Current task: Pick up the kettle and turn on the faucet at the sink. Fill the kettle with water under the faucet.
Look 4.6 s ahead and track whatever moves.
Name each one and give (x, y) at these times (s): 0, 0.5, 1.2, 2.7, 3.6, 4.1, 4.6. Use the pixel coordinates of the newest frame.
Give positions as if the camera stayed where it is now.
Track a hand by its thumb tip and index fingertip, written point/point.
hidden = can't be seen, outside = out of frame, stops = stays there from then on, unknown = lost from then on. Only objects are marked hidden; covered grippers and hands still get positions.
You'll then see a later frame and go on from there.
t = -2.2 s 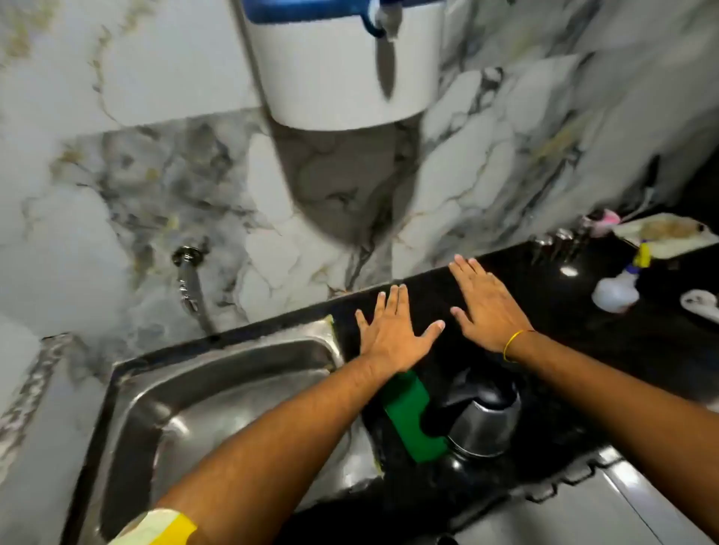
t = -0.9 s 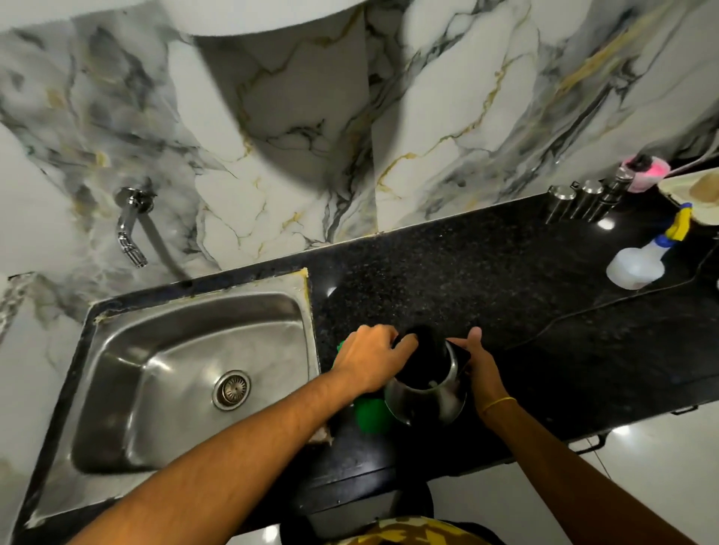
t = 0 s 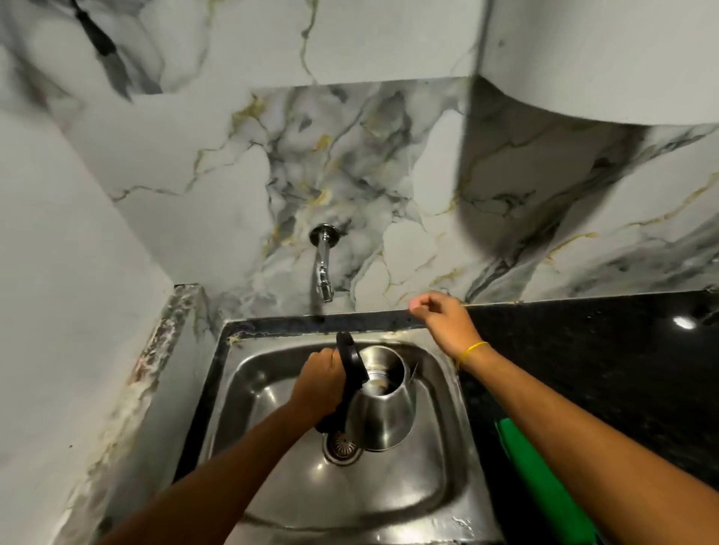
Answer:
steel electric kettle with black handle: (377, 399) (324, 359) (324, 346) (325, 353) (330, 357) stops
left hand: (343, 419)/(342, 394) (299, 329)/(300, 348) (295, 312)/(299, 337) (296, 322)/(301, 345) stops
right hand: (414, 315)/(409, 315) (330, 291)/(313, 286) (321, 301)/(319, 294) (384, 435)/(385, 427) (367, 349)/(353, 350) stops

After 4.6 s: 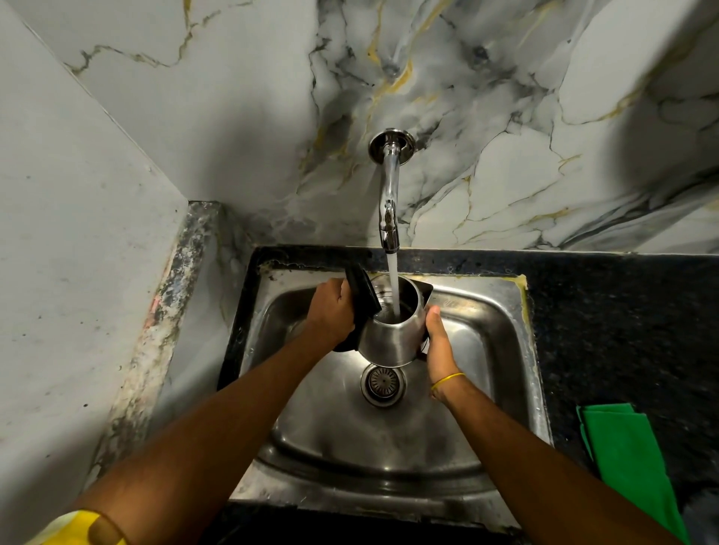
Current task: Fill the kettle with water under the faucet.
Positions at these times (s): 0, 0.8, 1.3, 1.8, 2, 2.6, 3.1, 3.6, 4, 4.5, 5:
left hand: (348, 274)/(354, 307) (348, 272)/(355, 304) (349, 272)/(355, 305) (352, 271)/(361, 296) (350, 270)/(360, 294) (352, 272)/(368, 291) (350, 274)/(359, 294) (356, 271)/(371, 289) (354, 274)/(365, 290) stops
right hand: (431, 308)/(412, 304) (433, 307)/(415, 302) (431, 306)/(415, 302) (433, 307)/(414, 304) (433, 306)/(414, 303) (431, 310)/(414, 308) (433, 311)/(418, 308) (434, 309)/(420, 307) (433, 308)/(421, 304) (438, 258)/(433, 250) (382, 234)/(394, 232)

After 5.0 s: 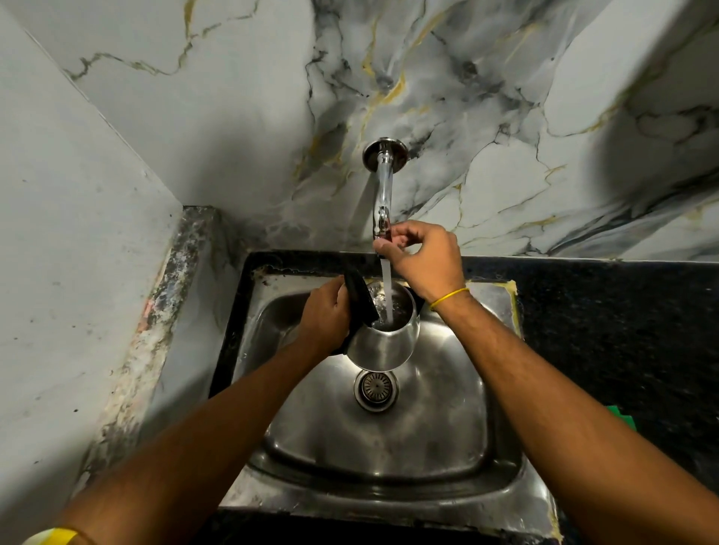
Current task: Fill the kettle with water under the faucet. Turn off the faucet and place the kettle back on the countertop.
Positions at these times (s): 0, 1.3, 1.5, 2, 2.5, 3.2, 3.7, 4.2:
steel electric kettle with black handle: (381, 327) (388, 323) (396, 325) (471, 350) (706, 448) outside outside outside
left hand: (347, 277)/(356, 297) (349, 277)/(351, 309) (358, 274)/(358, 308) (440, 292)/(424, 330) (649, 437)/(662, 424) outside outside outside
right hand: (375, 240)/(387, 238) (428, 241)/(413, 250) (443, 294)/(424, 320) (526, 327)/(480, 338) outside/(689, 419) outside outside outside

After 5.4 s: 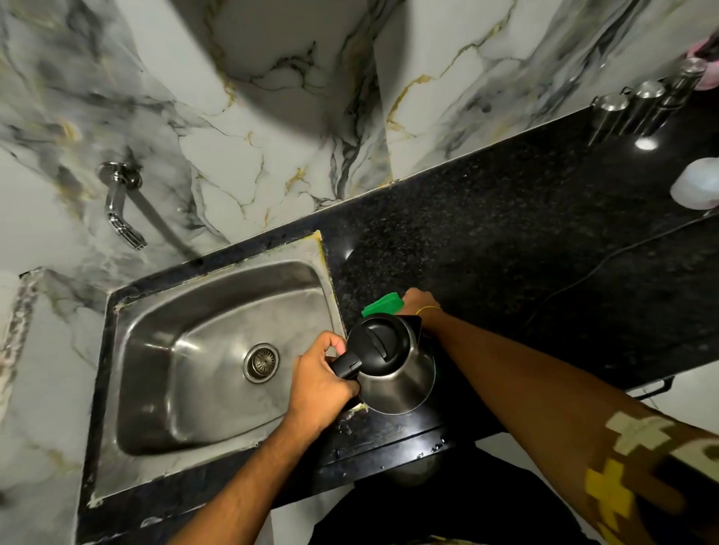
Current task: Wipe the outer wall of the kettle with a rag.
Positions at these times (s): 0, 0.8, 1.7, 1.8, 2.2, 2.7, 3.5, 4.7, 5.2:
steel electric kettle with black handle: (389, 365) (400, 308) (390, 286) (390, 286) (390, 287) (376, 289) (373, 294) stops
green rag: (384, 306) (450, 312) (418, 305) (423, 288) (418, 329) (408, 283) (401, 284) (420, 300) (400, 265)
left hand: (350, 390)/(346, 356) (365, 320)/(365, 293) (357, 302)/(355, 278) (357, 301)/(354, 279) (350, 298)/(350, 278) (345, 293)/(348, 274) (340, 269)/(358, 259) (353, 263)/(360, 257) (347, 263)/(360, 256)
right hand: (387, 318)/(407, 304) (435, 327)/(445, 316) (428, 327)/(429, 310) (428, 306)/(433, 290) (413, 350)/(403, 331) (407, 302)/(412, 280) (407, 295)/(406, 274) (417, 312)/(420, 296) (397, 262)/(399, 261)

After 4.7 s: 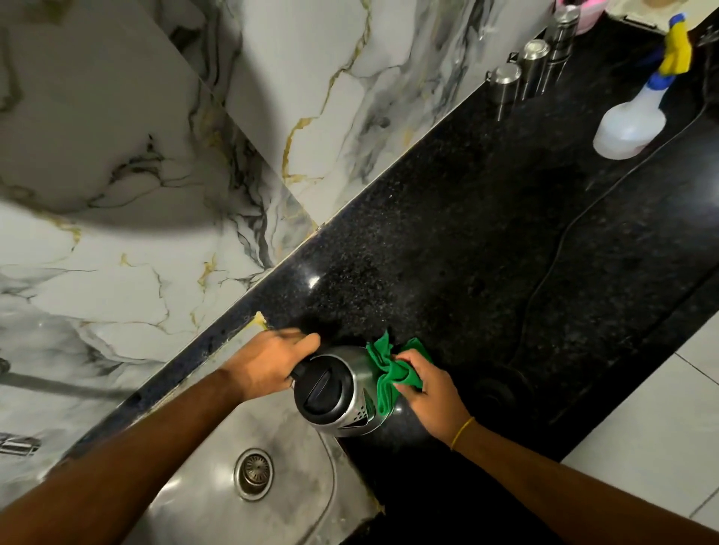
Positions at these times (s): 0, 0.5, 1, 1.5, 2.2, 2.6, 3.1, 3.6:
steel electric kettle with black handle: (340, 391) (339, 389) (338, 389) (338, 393) (357, 394) (351, 409) (362, 417) (471, 413)
green rag: (393, 369) (358, 334) (362, 344) (332, 344) (407, 341) (388, 339) (375, 342) (384, 355)
left hand: (302, 366)/(308, 355) (297, 362)/(307, 351) (301, 364)/(306, 333) (307, 366)/(307, 321) (295, 414)/(290, 407) (322, 454)/(303, 454) (337, 473)/(314, 467) (437, 455)/(420, 458)
right hand: (395, 385)/(392, 366) (352, 335)/(354, 331) (367, 350)/(363, 338) (330, 344)/(323, 331) (392, 316)/(391, 304) (365, 338)/(353, 306) (360, 319)/(350, 323) (477, 316)/(441, 353)

